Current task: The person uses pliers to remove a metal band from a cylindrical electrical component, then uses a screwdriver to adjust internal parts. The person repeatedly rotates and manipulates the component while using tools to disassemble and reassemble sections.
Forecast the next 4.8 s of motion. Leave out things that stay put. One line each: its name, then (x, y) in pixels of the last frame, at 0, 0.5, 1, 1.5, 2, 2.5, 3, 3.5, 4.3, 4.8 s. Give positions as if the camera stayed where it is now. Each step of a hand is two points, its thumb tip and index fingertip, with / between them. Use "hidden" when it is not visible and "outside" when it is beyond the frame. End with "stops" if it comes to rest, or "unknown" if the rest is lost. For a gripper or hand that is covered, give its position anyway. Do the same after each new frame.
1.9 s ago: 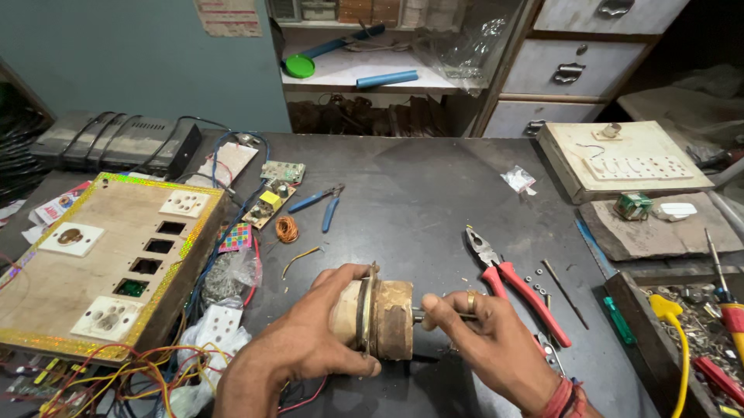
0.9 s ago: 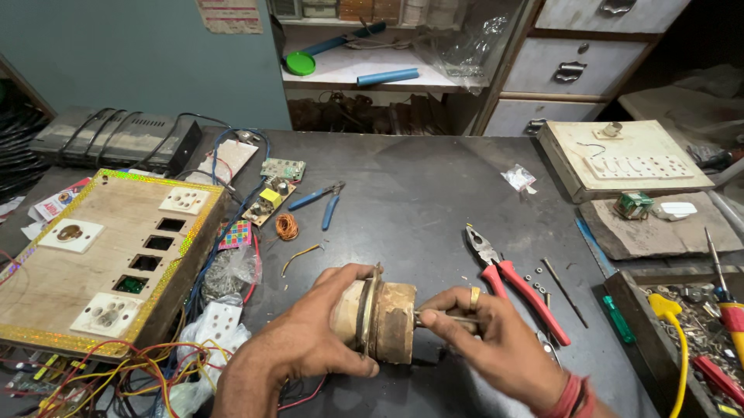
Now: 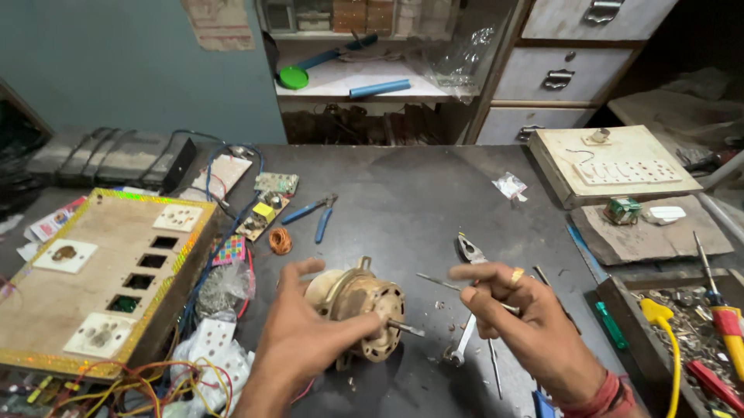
cylindrical metal electric motor: (358, 310) (368, 317) (366, 315) (365, 321) (365, 322) (365, 321) (368, 320) stops
long pointed steel nail: (467, 293) (445, 283) (435, 301) (427, 302) (428, 306) (424, 312) (468, 289) hidden hidden (414, 290)
left hand: (381, 315)/(316, 258) (362, 320)/(329, 275) (357, 313)/(346, 277) (359, 322)/(349, 280) (355, 325)/(354, 279) (358, 326)/(355, 279) (365, 327)/(365, 278) (372, 331)/(376, 279) (367, 325)/(367, 280) (368, 322)/(366, 282)
right hand: (470, 298)/(457, 286) (455, 302)/(438, 282) (441, 308)/(428, 295) (433, 311)/(428, 294) (426, 317)/(423, 297) (421, 322)/(414, 306) (466, 298)/(449, 284) (368, 373)/(407, 282) (480, 264)/(454, 258) (439, 301)/(433, 285)

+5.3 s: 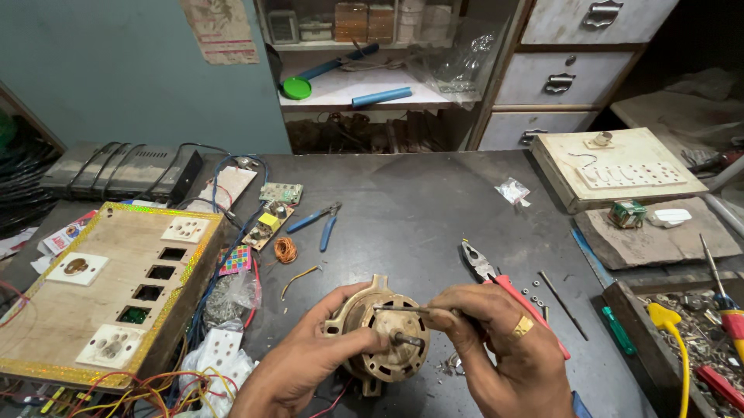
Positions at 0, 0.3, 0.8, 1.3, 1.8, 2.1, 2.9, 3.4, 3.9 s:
cylindrical metal electric motor: (382, 336) (383, 334) (384, 336) (383, 339) (384, 340) (382, 341) (385, 343) (388, 337) (374, 313)
long pointed steel nail: (420, 309) (421, 307) (409, 325) (414, 329) (417, 328) (415, 330) (399, 334) (429, 323) (444, 315)
left hand: (384, 333)/(377, 291) (381, 334)/(376, 292) (386, 345)/(385, 294) (387, 353)/(387, 298) (389, 356)/(387, 298) (387, 357)/(385, 300) (388, 361)/(392, 301) (401, 352)/(391, 294) (420, 347)/(326, 261)
right hand: (443, 320)/(438, 305) (448, 317)/(442, 302) (418, 340)/(417, 318) (420, 339)/(422, 325) (427, 336)/(425, 320) (421, 339)/(421, 325) (416, 349)/(407, 332) (424, 333)/(421, 310) (435, 320)/(432, 312)

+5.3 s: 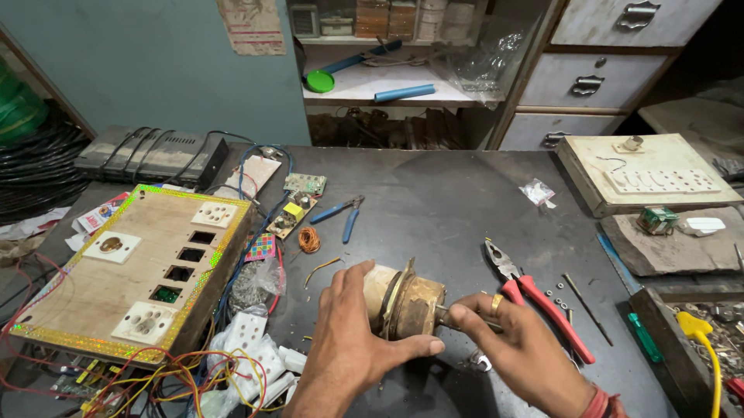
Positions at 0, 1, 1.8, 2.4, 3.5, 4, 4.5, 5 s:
long pointed steel nail: (468, 315) (467, 325) (469, 324) (464, 326) (470, 323) (469, 321) (493, 320) (513, 297)
left hand: (437, 347)/(365, 259) (431, 351)/(369, 259) (431, 352)/(370, 260) (430, 348)/(370, 259) (429, 348)/(370, 258) (429, 348)/(369, 257) (425, 347)/(367, 258) (422, 306)/(374, 254)
right hand: (458, 316)/(446, 323) (454, 326)/(448, 331) (451, 323)/(443, 320) (448, 329)/(443, 313) (447, 314)/(443, 323) (449, 321)/(440, 321) (485, 323)/(496, 334) (517, 287)/(503, 275)

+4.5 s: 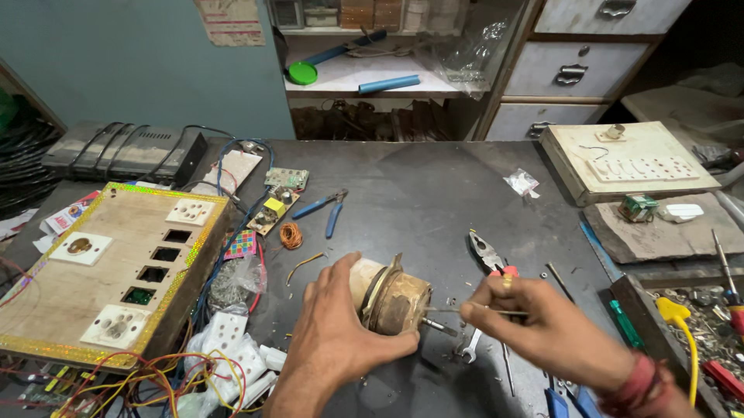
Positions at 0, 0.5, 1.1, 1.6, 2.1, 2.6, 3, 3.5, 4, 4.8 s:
long pointed steel nail: (475, 311) (495, 287) (445, 300) (442, 304) (438, 311) (433, 309) (435, 320) (442, 315) (452, 304) (466, 307)
left hand: (407, 340)/(348, 252) (402, 299)/(355, 247) (393, 282)/(369, 277) (392, 286)/(363, 276) (394, 288)/(363, 276) (395, 289)/(364, 276) (396, 295)/(363, 277) (400, 289)/(365, 276) (411, 286)/(361, 279) (427, 329)/(349, 245)
right hand: (467, 314)/(479, 324) (498, 277)/(485, 266) (451, 308)/(461, 287) (451, 309)/(459, 289) (442, 320)/(449, 302) (430, 320)/(439, 305) (423, 335)/(425, 321) (429, 324)/(432, 320) (446, 305)/(453, 310) (458, 312)/(447, 313)

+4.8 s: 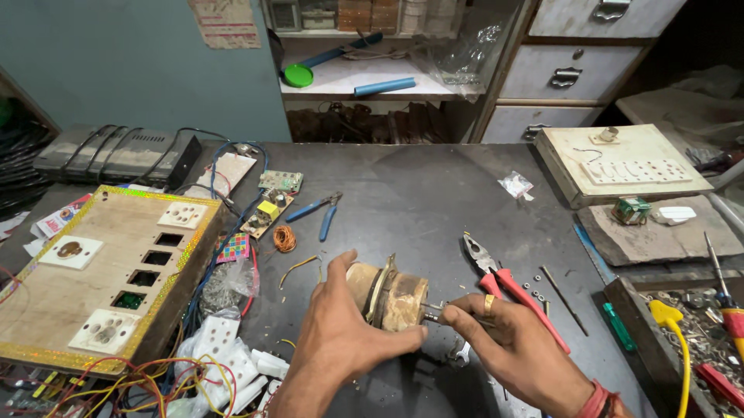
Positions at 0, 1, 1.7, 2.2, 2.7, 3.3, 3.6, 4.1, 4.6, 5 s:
cylindrical metal electric motor: (385, 297) (388, 304) (384, 303) (369, 312) (348, 322) (363, 312) (368, 317) (369, 340) (376, 345) (367, 350)
long pointed steel nail: (458, 313) (453, 334) (468, 338) (468, 342) (467, 347) (467, 347) (467, 347) (467, 347) hidden hidden
left hand: (418, 336)/(341, 251) (407, 341)/(370, 256) (406, 339)/(371, 262) (386, 346)/(356, 265) (354, 372)/(329, 285) (395, 347)/(331, 269) (404, 345)/(328, 279) (365, 409)/(385, 284) (395, 394)/(392, 288) (381, 401)/(390, 300)
right hand: (449, 319)/(439, 319) (440, 333)/(436, 321) (470, 347)/(478, 346) (424, 345)/(422, 375) (388, 384)/(385, 384) (390, 382)/(397, 373) (399, 389)/(404, 380) (475, 319)/(482, 328) (438, 347)/(423, 338) (419, 335)/(425, 358)

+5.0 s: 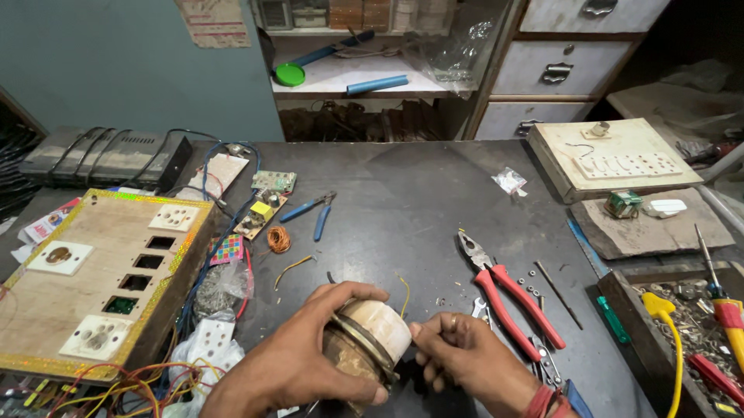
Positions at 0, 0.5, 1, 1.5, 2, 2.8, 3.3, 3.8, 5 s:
left hand: (375, 398)/(383, 296) (381, 387)/(377, 294) stops
right hand: (414, 331)/(420, 353) (417, 330)/(402, 330) (421, 328)/(414, 310) (421, 333)/(412, 313) (421, 335)/(413, 304) (420, 324)/(412, 315) (417, 326)/(406, 319) (420, 325)/(407, 311) (434, 324)/(427, 323)

